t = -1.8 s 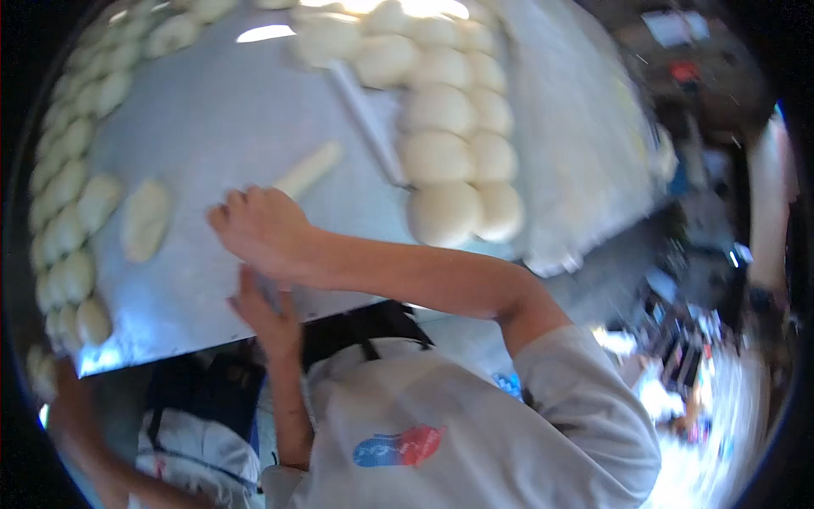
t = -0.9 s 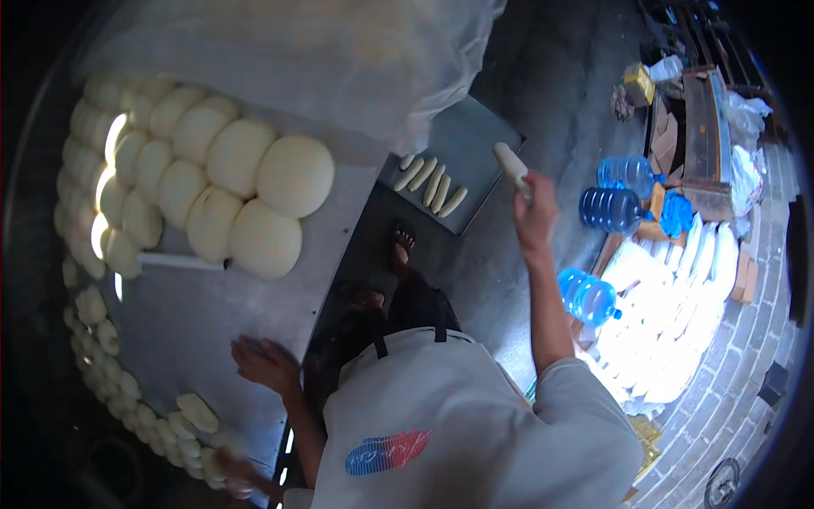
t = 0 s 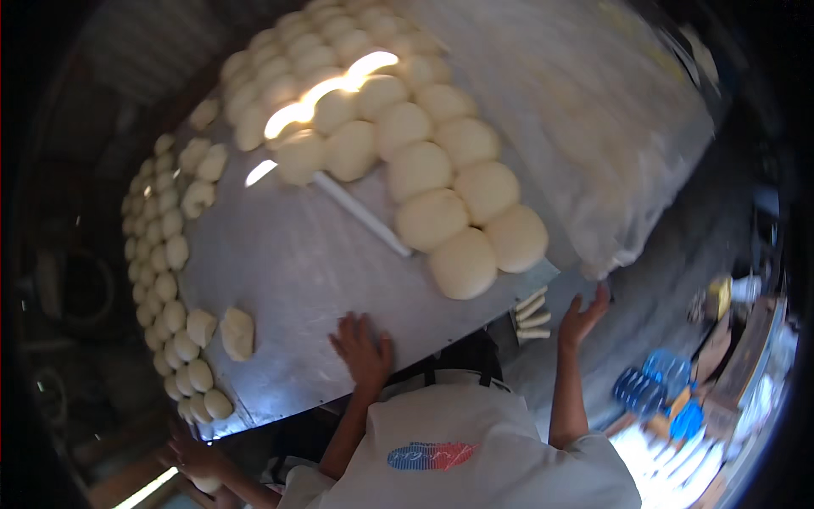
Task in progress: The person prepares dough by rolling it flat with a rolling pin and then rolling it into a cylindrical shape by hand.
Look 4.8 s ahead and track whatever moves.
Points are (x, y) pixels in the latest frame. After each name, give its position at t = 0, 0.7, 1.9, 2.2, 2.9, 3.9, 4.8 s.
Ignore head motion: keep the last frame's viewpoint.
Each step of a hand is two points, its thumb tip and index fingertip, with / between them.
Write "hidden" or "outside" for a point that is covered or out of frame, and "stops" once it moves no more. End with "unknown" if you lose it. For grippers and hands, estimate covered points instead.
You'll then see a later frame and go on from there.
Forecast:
white rolling pin: (362, 214) (362, 214) (323, 244) (281, 256) (236, 256) (211, 240) (261, 343)
piece of pale dough: (300, 157) (310, 163) (260, 314) (260, 314) (248, 268) (256, 251) (282, 268)
left hand: (385, 335)/(362, 317) (308, 402)/(289, 395) (300, 390)/(285, 387) (233, 352)/(214, 347) (215, 267)/(196, 259) (212, 248)/(196, 242) (273, 330)/(252, 327)
right hand: (579, 297)/(598, 285) (256, 201)/(252, 187) (319, 296)/(300, 263) (311, 292)/(291, 269) (230, 238)/(221, 208) (227, 236)/(219, 219) (284, 309)/(281, 279)

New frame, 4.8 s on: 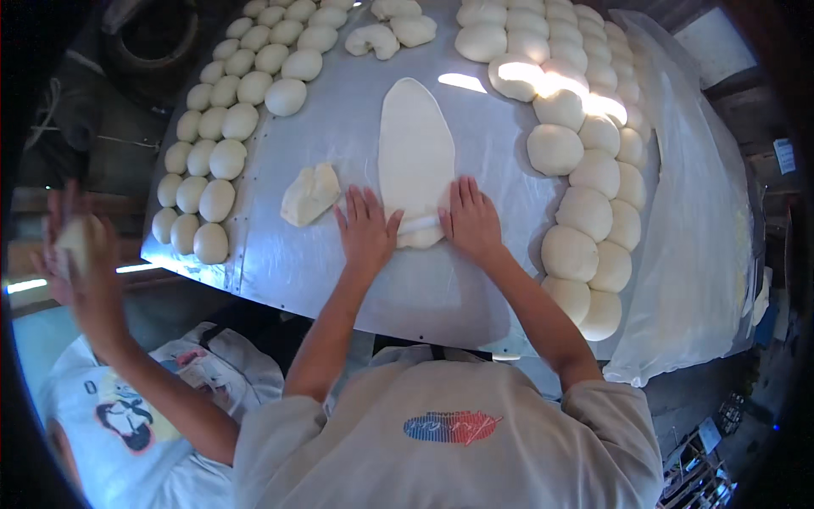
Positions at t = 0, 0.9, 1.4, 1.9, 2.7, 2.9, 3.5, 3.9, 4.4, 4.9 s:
white rolling pin: (418, 224) (444, 246) (498, 191) stops
piece of pale dough: (416, 160) (411, 165) (411, 165) (408, 169) (425, 221) (416, 127) (408, 170) (410, 176) (417, 194) (412, 180)
left hand: (394, 213)/(365, 189) (392, 313)/(357, 281) (337, 105)/(316, 95) (392, 65)/(386, 60) (334, 149)/(334, 138) (330, 11)/(333, 17) (401, 284)/(404, 276) (406, 311)/(402, 289) (404, 329)/(395, 306) (402, 325)/(397, 302)
right hand: (437, 206)/(455, 177) (488, 305)/(496, 288) (428, 138)/(436, 112) (404, 65)/(408, 60) (549, 115)/(521, 91) outside (450, 265)/(446, 254) (454, 315)/(452, 291) (424, 340)/(430, 308) (407, 317)/(412, 288)

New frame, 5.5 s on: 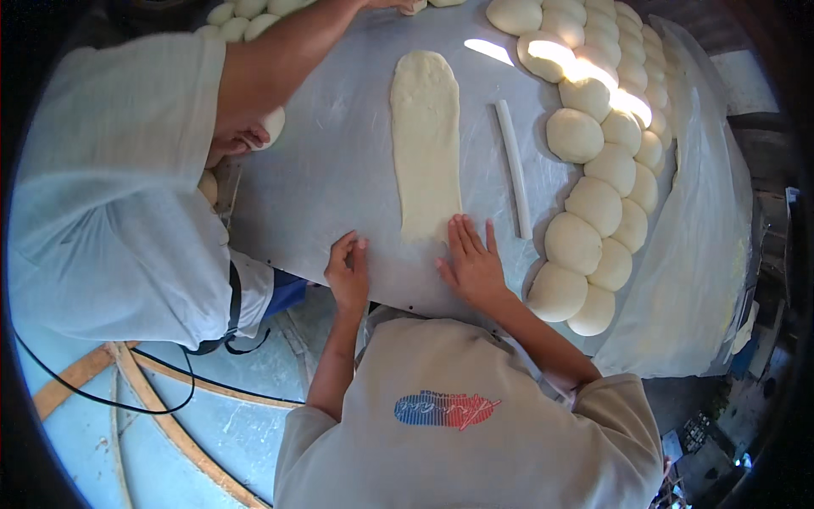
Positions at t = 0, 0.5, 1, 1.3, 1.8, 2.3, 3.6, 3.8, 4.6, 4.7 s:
piece of pale dough: (426, 145) (432, 107) (433, 105) (423, 109) (425, 114) (423, 107) (429, 135) (438, 135) (467, 159) (491, 165)
left hand: (361, 243)/(353, 236) (405, 71)/(400, 69) (417, 42)/(416, 34) (400, 48)/(407, 44) (408, 43)/(410, 39) (393, 66)/(404, 53) (438, 133)/(415, 103) (442, 117)/(412, 78) (462, 202)/(435, 156) (499, 215)/(468, 158)
right hand: (441, 261)/(454, 226) (455, 258)/(455, 230) (441, 43)/(440, 28) (439, 48)/(432, 38) (433, 43)/(426, 37) (440, 61)/(432, 52) (445, 125)/(450, 92) (449, 116)/(460, 79) (482, 187)/(498, 144) (495, 192)/(512, 148)

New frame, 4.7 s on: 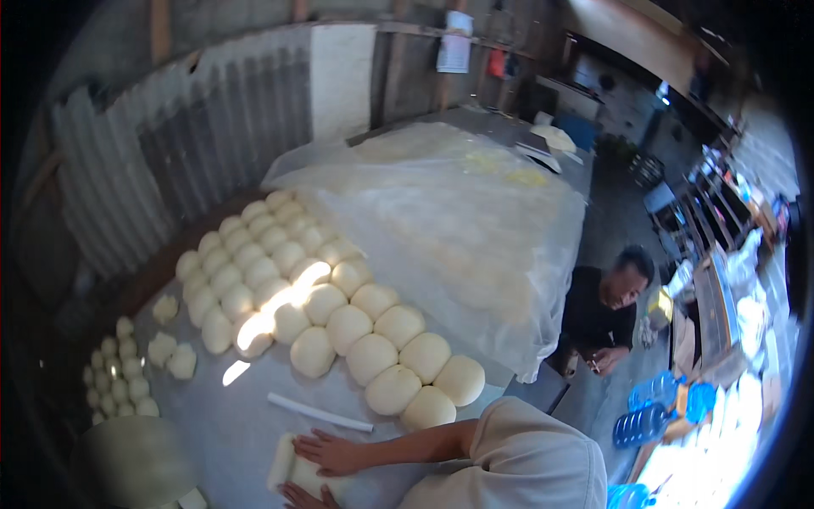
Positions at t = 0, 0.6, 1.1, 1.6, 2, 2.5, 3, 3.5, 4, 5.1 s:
piece of pale dough: (299, 471) (306, 476) (300, 493) (314, 501) (330, 507) outside outside (272, 490) (242, 458) (300, 499)
left hand: (327, 487)/(289, 482) (318, 499)/(292, 494) (289, 498)/(257, 499) outside outside outside outside (280, 482)/(259, 472) (221, 447)/(202, 441) outside
right hand: (319, 473)/(296, 448) (338, 492)/(314, 472) (297, 478)/(278, 453) (327, 492)/(306, 469) (367, 503)/(342, 488) outside/(373, 493) outside/(342, 505) (273, 486)/(253, 471) (226, 444)/(216, 423) (329, 495)/(306, 474)

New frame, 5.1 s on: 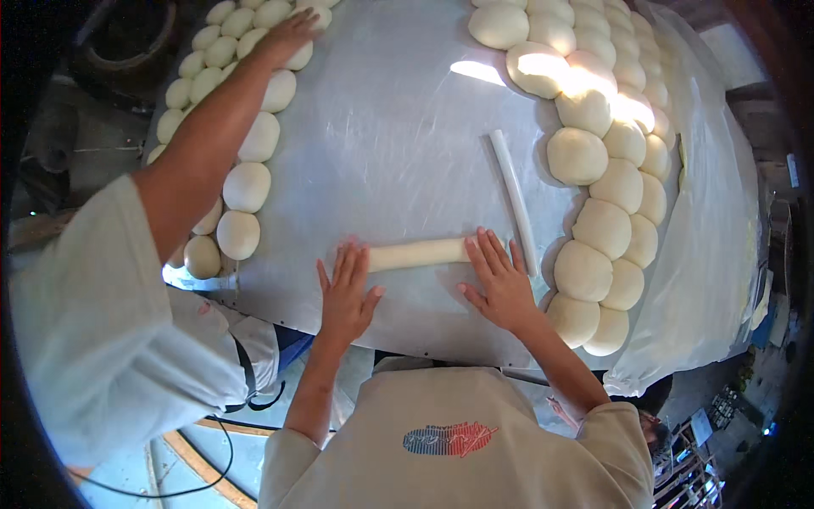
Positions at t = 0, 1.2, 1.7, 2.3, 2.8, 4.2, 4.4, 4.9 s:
white rolling pin: (515, 201) (515, 201) (515, 201) (515, 201) (515, 201) (526, 210) (482, 190) (416, 143)
piece of pale dough: (420, 253) (587, 438) (501, 363) (501, 363) hidden hidden hidden hidden
piece of pale dough: (576, 155) (576, 155) (576, 155) (576, 155) (575, 159) (432, 235) (432, 235) (419, 173)
left hand: (385, 287)/(360, 245) (528, 364)/(535, 333) (554, 338)/(551, 313) (478, 255)/(471, 236) (395, 239)/(392, 231) (395, 298)/(388, 286) (369, 269)/(345, 248) (368, 111)/(342, 91)
right hand: (461, 287)/(472, 239) (591, 444)/(598, 437) (532, 347)/(546, 342) (654, 373)/(643, 372) (550, 154)/(572, 131) (541, 267)/(553, 240) (527, 256)/(533, 231) (429, 105)/(447, 59)

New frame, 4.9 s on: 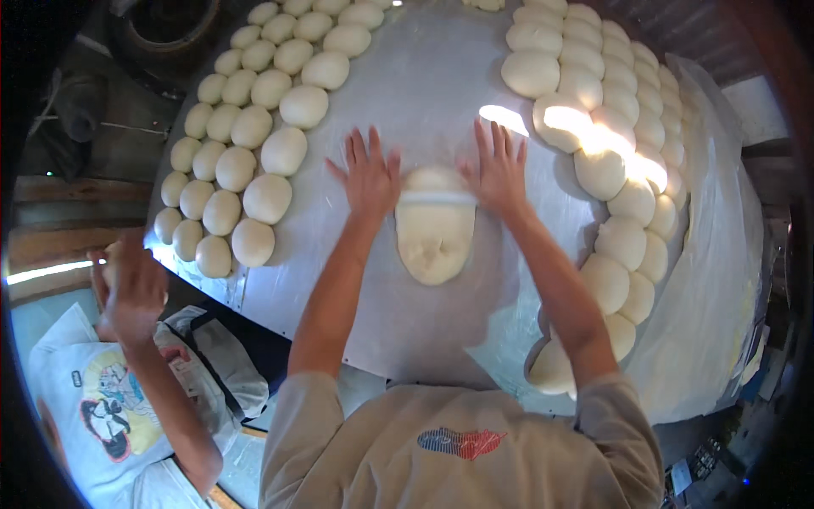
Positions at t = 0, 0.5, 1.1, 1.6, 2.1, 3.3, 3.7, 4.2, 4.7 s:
white rolling pin: (436, 197) (431, 143) (439, 183) (443, 266) (447, 377) (584, 276) stops
piece of pale dough: (435, 227) (432, 207) (435, 201) (439, 228) (441, 270) (439, 276) (437, 269) (435, 302) (440, 458)
left hand: (397, 161)/(374, 136) (403, 107)/(378, 84) unknown
right hand: (454, 165)/(477, 121) (455, 138)/(460, 102) (461, 202)/(461, 173) (449, 248)/(471, 199) (463, 367)/(477, 337) (506, 249)/(522, 223) (455, 172)/(456, 158) (463, 202)/(465, 201) (502, 467)/(506, 434)

